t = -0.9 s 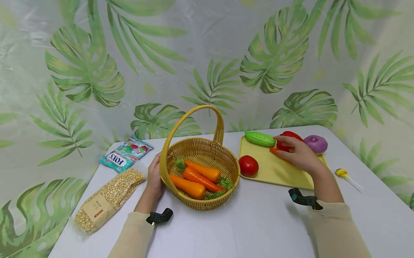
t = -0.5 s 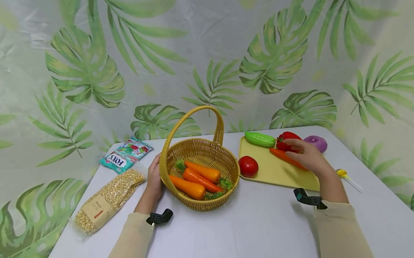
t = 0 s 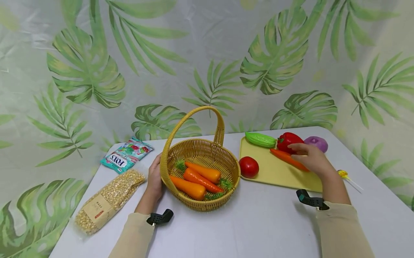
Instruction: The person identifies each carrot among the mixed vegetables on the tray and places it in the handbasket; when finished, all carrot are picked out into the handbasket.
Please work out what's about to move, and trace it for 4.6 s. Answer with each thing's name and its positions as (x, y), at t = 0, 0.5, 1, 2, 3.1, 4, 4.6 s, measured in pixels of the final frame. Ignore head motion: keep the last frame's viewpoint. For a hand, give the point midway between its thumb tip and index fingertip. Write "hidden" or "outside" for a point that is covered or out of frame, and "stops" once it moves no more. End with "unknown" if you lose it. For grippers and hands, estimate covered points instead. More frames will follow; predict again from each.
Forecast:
slender orange carrot with green top: (289, 160) (290, 161) (286, 164) (282, 160) (253, 153) (220, 153) (208, 156)
right hand: (290, 152) (289, 156) (284, 161) (281, 158) (257, 154) (224, 154) (212, 156)

